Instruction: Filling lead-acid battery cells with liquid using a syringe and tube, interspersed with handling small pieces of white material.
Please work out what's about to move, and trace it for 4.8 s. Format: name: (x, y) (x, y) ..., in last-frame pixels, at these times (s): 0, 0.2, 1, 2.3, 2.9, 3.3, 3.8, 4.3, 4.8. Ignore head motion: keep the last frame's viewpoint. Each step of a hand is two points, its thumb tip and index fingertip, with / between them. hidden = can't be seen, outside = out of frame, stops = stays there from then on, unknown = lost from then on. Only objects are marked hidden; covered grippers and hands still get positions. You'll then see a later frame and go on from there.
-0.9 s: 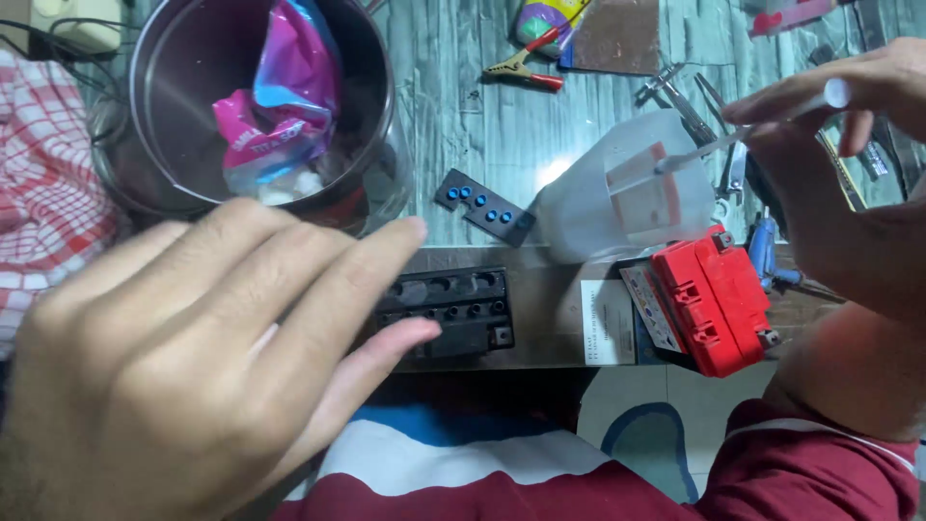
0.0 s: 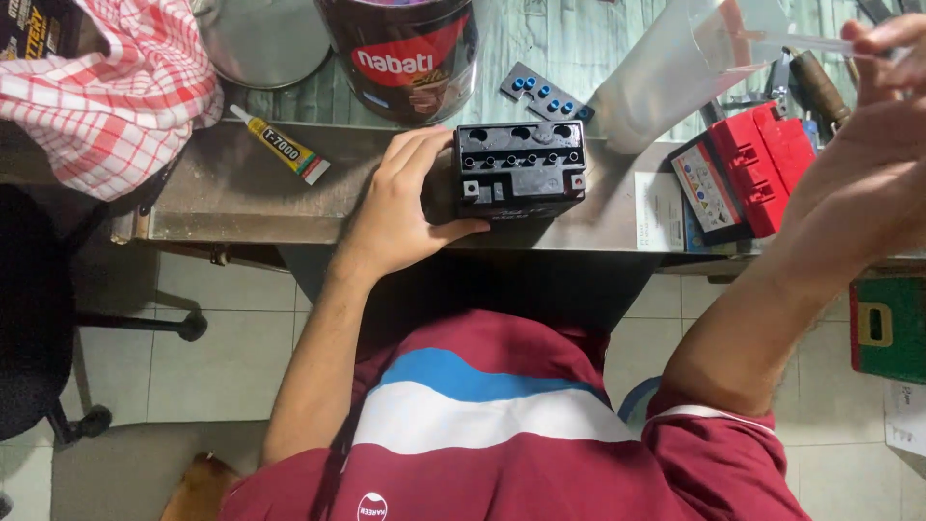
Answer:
clear plastic syringe: (822, 45) (811, 79) (766, 214) (732, 207) (711, 208) (715, 200) (599, 173) (566, 171) (588, 174)

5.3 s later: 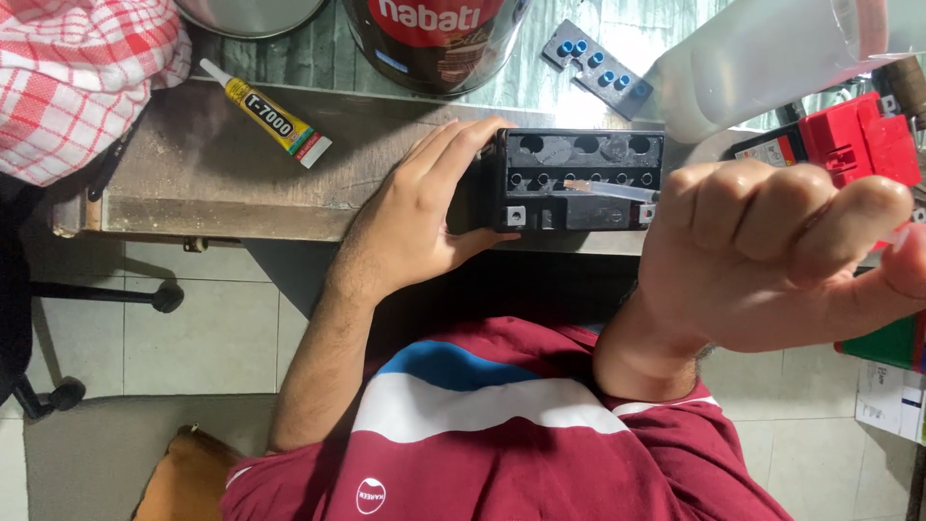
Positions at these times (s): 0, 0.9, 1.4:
clear plastic syringe: (723, 208) (696, 196) (722, 192)
right hand: (924, 240)/(804, 261) (846, 207)/(784, 219) (905, 221)/(757, 230)

